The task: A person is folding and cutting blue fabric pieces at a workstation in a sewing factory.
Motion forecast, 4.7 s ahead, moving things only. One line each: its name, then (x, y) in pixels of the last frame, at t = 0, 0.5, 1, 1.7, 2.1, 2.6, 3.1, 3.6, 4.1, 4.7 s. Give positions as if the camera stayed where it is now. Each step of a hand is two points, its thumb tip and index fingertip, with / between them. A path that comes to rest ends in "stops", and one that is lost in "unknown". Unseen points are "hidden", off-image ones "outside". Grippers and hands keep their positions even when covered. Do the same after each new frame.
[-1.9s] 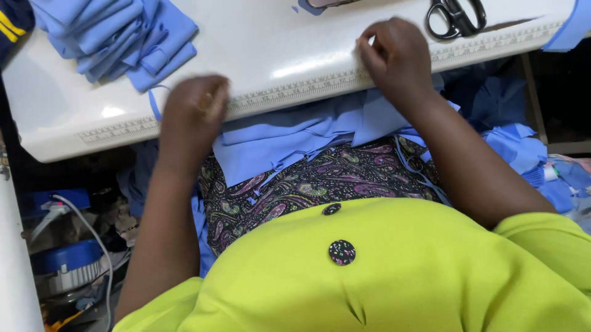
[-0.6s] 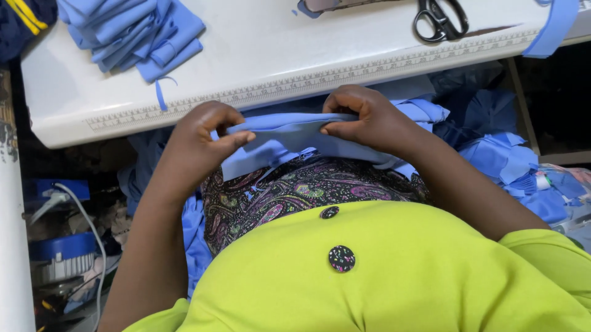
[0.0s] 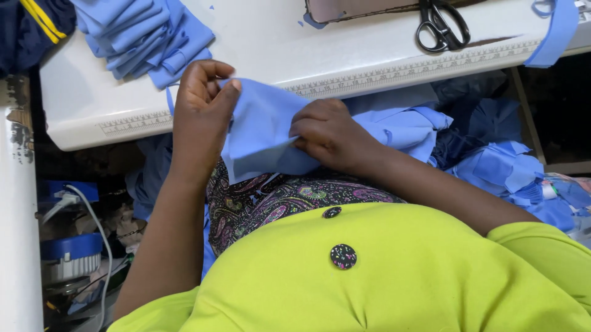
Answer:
blue fabric piece: (263, 127) (289, 118) (258, 87) (303, 92) (320, 101) (319, 100) (330, 98) (336, 86) (314, 81) (301, 40)
left hand: (241, 82)/(232, 68) (233, 78)/(229, 82) (83, 34)/(72, 32) (173, 70)/(176, 80) (315, 92)/(319, 95) (315, 92)/(323, 92) (310, 97)/(298, 90) (258, 109)/(247, 108) (230, 84)/(218, 78) (239, 44)/(225, 32)
right hand: (295, 140)/(296, 139) (345, 129)/(353, 132) (437, 98)/(433, 94) (410, 68)/(410, 69) (343, 91)/(338, 90) (337, 89)/(329, 85) (359, 71)/(357, 65) (437, 19)/(441, 11) (409, 37)/(413, 34) (367, 35)/(378, 8)

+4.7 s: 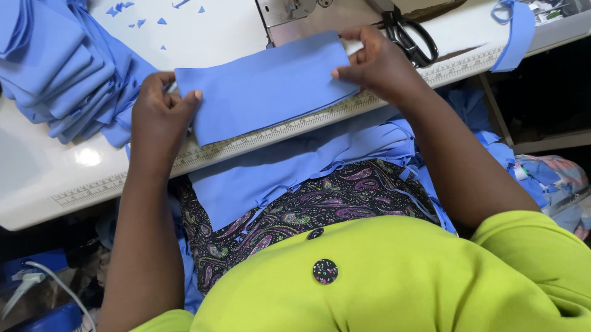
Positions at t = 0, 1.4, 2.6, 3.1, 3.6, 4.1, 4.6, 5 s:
black-handled scissors: (392, 18) (392, 18) (392, 18) (392, 18) (391, 44) (357, 136) (325, 127) (302, 119)
blue fabric piece: (266, 87) (264, 87) (289, 80) (276, 85) (249, 117) (251, 115) (248, 114) (244, 120)
left hand: (198, 95)/(180, 82) (201, 134)/(199, 121) (291, 106)/(282, 101) (319, 107)/(336, 101) (299, 122)/(310, 103) (292, 119)/(297, 105) (292, 119)/(293, 106) (290, 120)/(293, 107)
right hand: (336, 71)/(342, 38) (339, 79)/(354, 82) (355, 89)/(366, 77) (357, 83)/(367, 75) (406, 103)/(418, 88) (394, 183)/(414, 170) (356, 166)/(387, 167) (336, 164)/(370, 147)

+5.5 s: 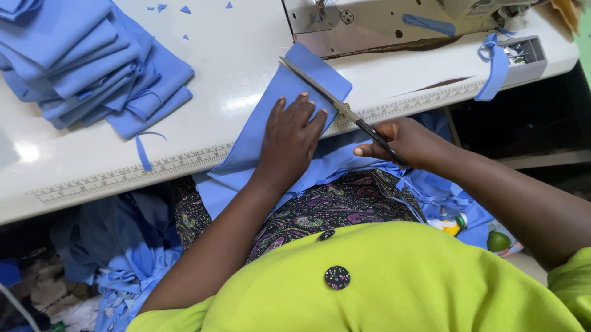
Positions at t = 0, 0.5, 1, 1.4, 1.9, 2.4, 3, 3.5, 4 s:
black-handled scissors: (351, 115) (430, 130) (411, 156) (399, 133) (394, 133) (370, 123) (344, 101) (317, 85) (319, 87)
blue fabric piece: (263, 124) (260, 96) (271, 86) (274, 86) (270, 93) (274, 97) stops
small blue fabric offcut: (323, 71) (431, 64) (425, 66) stops
left hand: (318, 127)/(323, 114) (274, 68)/(260, 46) (326, 105)/(283, 63) (341, 120)/(287, 67) (297, 100)/(252, 57) (306, 106)/(253, 62) stops
right hand: (354, 152)/(380, 157) (432, 159)/(415, 176) (425, 197)/(453, 191) (398, 181)/(436, 166) (393, 178)/(428, 164) (373, 161)/(412, 152) (345, 140)/(381, 135) (324, 135)/(361, 118) (325, 124)/(362, 112)

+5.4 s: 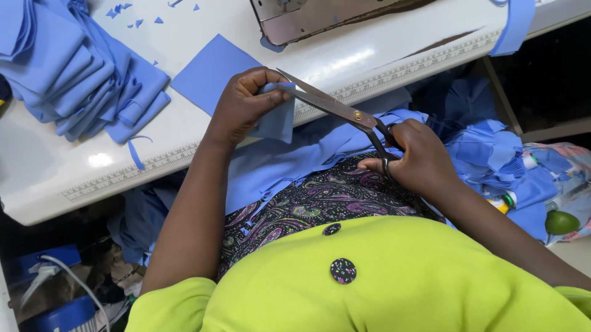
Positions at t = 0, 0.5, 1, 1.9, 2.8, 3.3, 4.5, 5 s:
black-handled scissors: (360, 118) (367, 117) (373, 2) (400, 39) stops
blue fabric piece: (231, 85) (230, 84) (232, 99) (88, 70) hidden hidden (72, 54) (72, 54)
blue fabric piece: hidden hidden hidden (281, 166) (281, 166) (246, 182) (191, 147) (200, 146)
left hand: (288, 94)/(287, 89) (290, 92)/(287, 86) (214, 88)/(175, 95) (77, 53)/(80, 77) (202, 183)/(186, 177) (211, 189)/(205, 191) unknown
right hand: (363, 163)/(390, 146) (359, 155)/(384, 157) (382, 47)/(390, 37) (327, 61)/(332, 65) (276, 177)/(279, 172) (279, 182)/(280, 176) (367, 163)/(352, 142) (386, 142)/(382, 137)

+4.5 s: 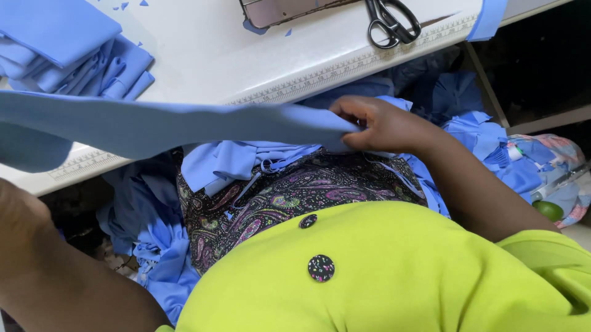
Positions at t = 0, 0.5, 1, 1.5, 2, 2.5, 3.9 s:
blue fabric piece: (175, 124) (185, 127) (202, 125) (254, 125) (238, 117) (310, 110) (251, 71)
right hand: (345, 140)/(331, 120) (365, 121)/(361, 116) (380, 66)/(387, 68) (277, 122)/(271, 116) (266, 139)/(270, 105) (355, 42)/(360, 35) (224, 67)/(225, 24)

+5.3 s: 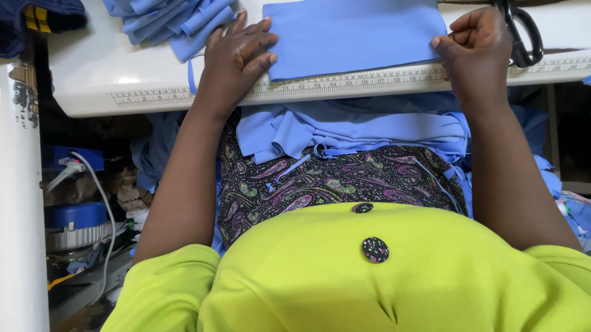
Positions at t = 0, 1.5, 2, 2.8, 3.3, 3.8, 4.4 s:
black-handled scissors: (517, 26) (517, 26) (517, 26) (472, 91) (410, 66) (392, 50) (380, 42)
blue fabric piece: (353, 37) (378, 33) (359, 33) (314, 57) (307, 57) (299, 58) (291, 68)
left hand: (274, 57)/(277, 39) (367, 55)/(367, 49) (388, 67)/(407, 62) (351, 72)/(370, 50) (360, 61)/(361, 50) (357, 63)/(358, 50) (355, 64)/(359, 52)
right hand: (436, 38)/(456, 30) (443, 47)/(460, 30) (440, 47)/(459, 30) (479, 153)/(494, 153) (403, 130)/(436, 128) (396, 117)/(434, 118) (392, 100)/(418, 110)

